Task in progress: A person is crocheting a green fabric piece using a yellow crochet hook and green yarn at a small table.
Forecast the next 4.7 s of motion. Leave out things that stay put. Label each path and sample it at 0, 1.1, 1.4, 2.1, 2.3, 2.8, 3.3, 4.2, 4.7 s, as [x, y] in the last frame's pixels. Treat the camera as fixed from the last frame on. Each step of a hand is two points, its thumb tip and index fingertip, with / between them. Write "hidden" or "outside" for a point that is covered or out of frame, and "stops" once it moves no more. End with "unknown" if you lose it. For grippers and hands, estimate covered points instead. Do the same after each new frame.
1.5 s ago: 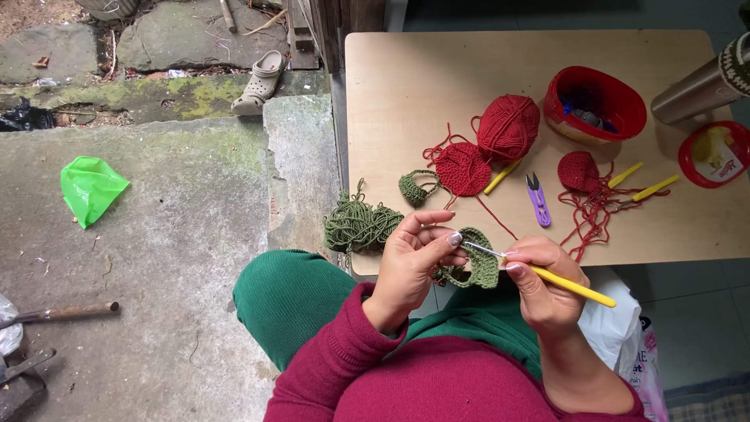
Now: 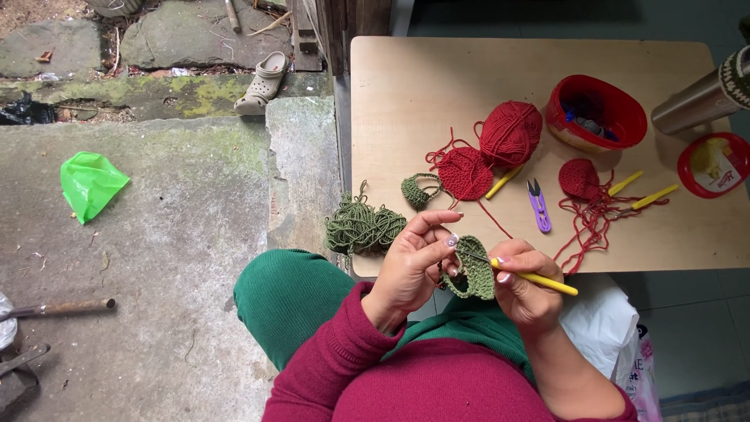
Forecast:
yellow crochet hook: [527, 277] [529, 270] [534, 268] [541, 273] [543, 274] [543, 252] [544, 275] [548, 264] [552, 274]
left hand: [456, 238]/[455, 216] [459, 240]/[446, 216] [463, 254]/[455, 211] [459, 262]/[450, 209] [456, 264]/[451, 209] [459, 280]/[474, 232] [470, 266]/[467, 221] [469, 282]/[474, 236] [469, 284]/[476, 237]
right hand: [502, 275]/[502, 266] [498, 276]/[498, 268] [507, 268]/[507, 262] [504, 273]/[505, 267] [504, 274]/[505, 268] [531, 249]/[509, 256] [507, 277]/[512, 262] [523, 265]/[518, 263] [528, 271]/[515, 270]

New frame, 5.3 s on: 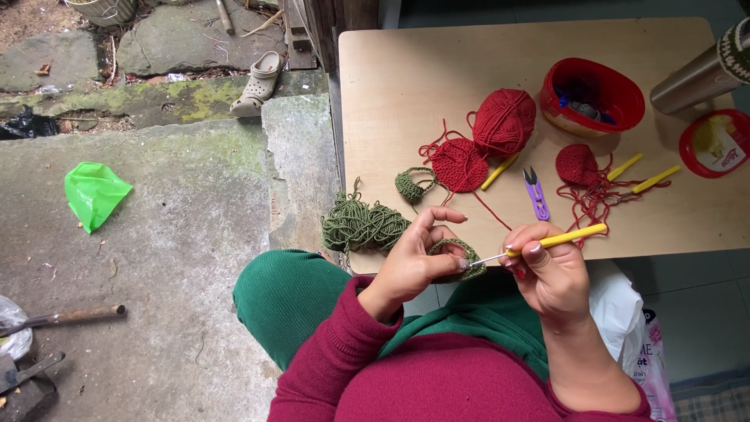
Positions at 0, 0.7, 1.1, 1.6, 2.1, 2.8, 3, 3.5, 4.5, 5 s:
yellow crochet hook: [543, 244] [540, 236] [527, 266] [491, 257] [581, 260] [536, 283] [543, 280] [523, 297] [531, 297] [535, 293]
green crocheted fabric piece: [465, 261] [462, 268] [455, 248] [463, 247] [464, 254] [467, 253] [468, 253] [466, 264] stops
left hand: [464, 265]/[461, 217] [463, 237]/[465, 233] [442, 217]/[435, 198] [458, 232]/[451, 205] [449, 225]/[451, 212] [447, 229]/[459, 220] [453, 232]/[458, 218] [458, 237]/[460, 226] [468, 256]/[454, 227] [472, 260]/[461, 230]
right hand: [529, 240]/[514, 249] [527, 233]/[510, 259] [489, 249]/[486, 232] [475, 231]/[475, 237] [597, 257]/[540, 246] [508, 275]/[500, 261] [516, 273]/[509, 262] [492, 290]/[486, 273] [502, 286]/[498, 269] [506, 288]/[504, 273]

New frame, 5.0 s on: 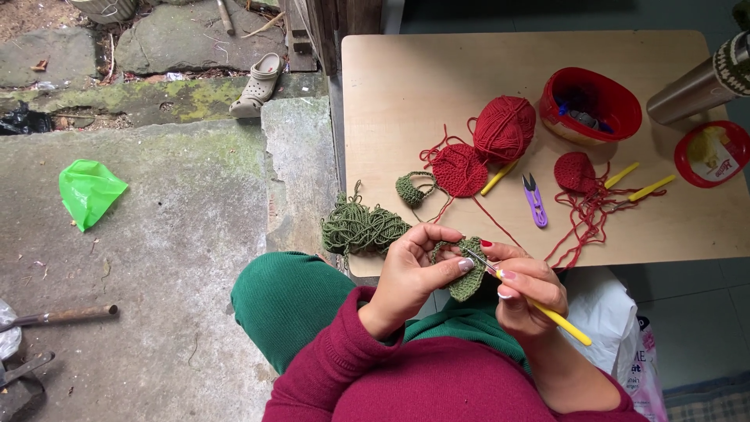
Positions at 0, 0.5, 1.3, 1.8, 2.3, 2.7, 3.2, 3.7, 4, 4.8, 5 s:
yellow crochet hook: [533, 300] [529, 295] [525, 277] [518, 277] [528, 276] [532, 283] [538, 275] [549, 256] [542, 264] [497, 282] [496, 287]
green crocheted fabric piece: [466, 270] [467, 270] [466, 269] [455, 265] [458, 260] [456, 264] [458, 273] [454, 262] [451, 252] [462, 264] [467, 269]
left hand: [470, 266]/[460, 236] [464, 258]/[456, 242] [454, 243]/[455, 247] [451, 236]/[453, 241] [449, 243]/[451, 245] [454, 246]/[457, 246] [457, 254]/[451, 229] [448, 245]/[443, 222] [445, 240]/[443, 215] [461, 247]/[459, 246] [464, 251]/[462, 251]
right hand: [505, 294]/[502, 279] [509, 284]/[507, 274] [510, 272]/[503, 265] [500, 275]/[493, 269] [506, 271]/[499, 265] [505, 285]/[500, 277] [520, 271]/[508, 268] [540, 252]/[531, 256] [515, 257]/[502, 269] [462, 256]/[462, 246] [471, 256]/[472, 252]

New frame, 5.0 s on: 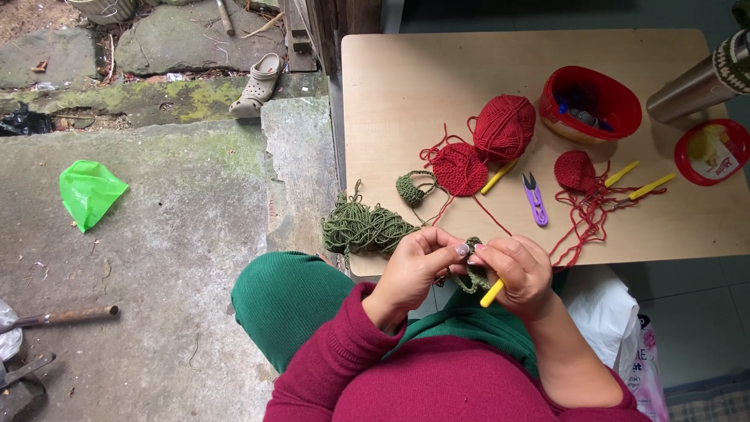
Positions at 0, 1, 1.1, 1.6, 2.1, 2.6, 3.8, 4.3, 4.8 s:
yellow crochet hook: [498, 285] [561, 286] [580, 285] [528, 278] [538, 272] [543, 266] [541, 258] [540, 253] [543, 262]
green crocheted fabric piece: [469, 267] [459, 249] [460, 249] [460, 251] [460, 256] [461, 263] [467, 269] stops
left hand: [466, 249]/[464, 249] [440, 231]/[446, 226] [440, 233]/[449, 225] [454, 242]/[444, 229] [455, 246]/[429, 213] [458, 254]/[433, 221] [460, 261]/[449, 227] [466, 256]/[456, 227] [461, 255]/[447, 223]
right hand: [474, 254]/[474, 249] [581, 289]/[529, 253] [619, 288]/[546, 260] [494, 268]/[497, 259] [504, 257]/[502, 253] [506, 267]/[503, 260] [517, 258]/[509, 254] [526, 254]/[515, 249] [520, 264]/[516, 257]

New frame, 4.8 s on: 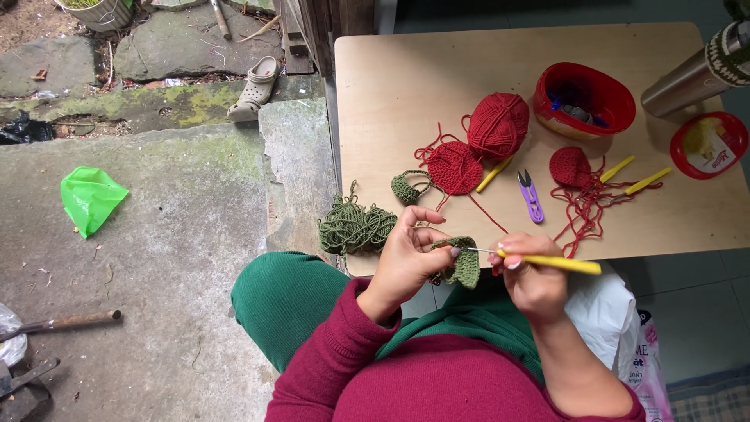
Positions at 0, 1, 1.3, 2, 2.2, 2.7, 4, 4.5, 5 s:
yellow crochet hook: [533, 259] [521, 299] [535, 274] [528, 287] [549, 277] [542, 270] [537, 256] stops
green crocheted fabric piece: [463, 263] [462, 264] [468, 268] [466, 255] [465, 254] [467, 259] [468, 279] [475, 273] [476, 279]
left hand: [453, 253]/[439, 222] [454, 260]/[450, 227] [458, 261]/[454, 229] [457, 247]/[441, 218] [456, 244]/[435, 214] [460, 250]/[439, 217] [460, 270]/[461, 237] [469, 270]/[465, 238] [466, 271]/[466, 240]
right hand: [510, 261]/[506, 254] [480, 284]/[480, 279] [500, 262]/[497, 263] [488, 282]/[494, 273] [513, 264]/[512, 260] [508, 261]/[505, 258] [511, 264]/[503, 262] [509, 262]/[502, 263] [516, 260]/[506, 261]

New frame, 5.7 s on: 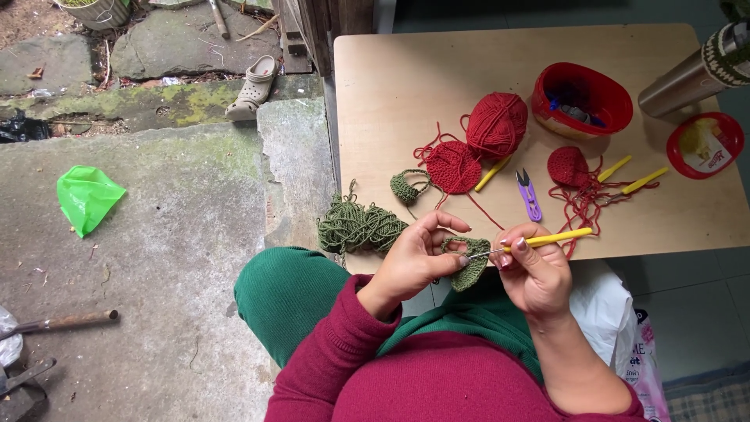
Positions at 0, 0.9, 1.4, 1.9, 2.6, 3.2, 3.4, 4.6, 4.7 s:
yellow crochet hook: [531, 241] [534, 266] [534, 272] [527, 254] [529, 258] [536, 269] [539, 269] [548, 283] [546, 288]
green crocheted fabric piece: [469, 263] [467, 240] [475, 240] [472, 248] [470, 257] [467, 261] [470, 264] stops
left hand: [466, 261]/[465, 228] [458, 232]/[458, 230] [467, 240]/[467, 230] [465, 240]/[460, 236] [464, 244]/[475, 229] [461, 246]/[479, 239] [459, 248]/[482, 242] [486, 289]/[484, 247] [484, 283]/[480, 253]
right hand: [516, 241]/[507, 244] [511, 255]/[510, 249] [511, 259]/[507, 252] [516, 249]/[507, 242] [512, 254]/[502, 245] [516, 268]/[506, 256] [519, 271]/[510, 258] [523, 277]/[520, 266] [520, 281]/[519, 268]

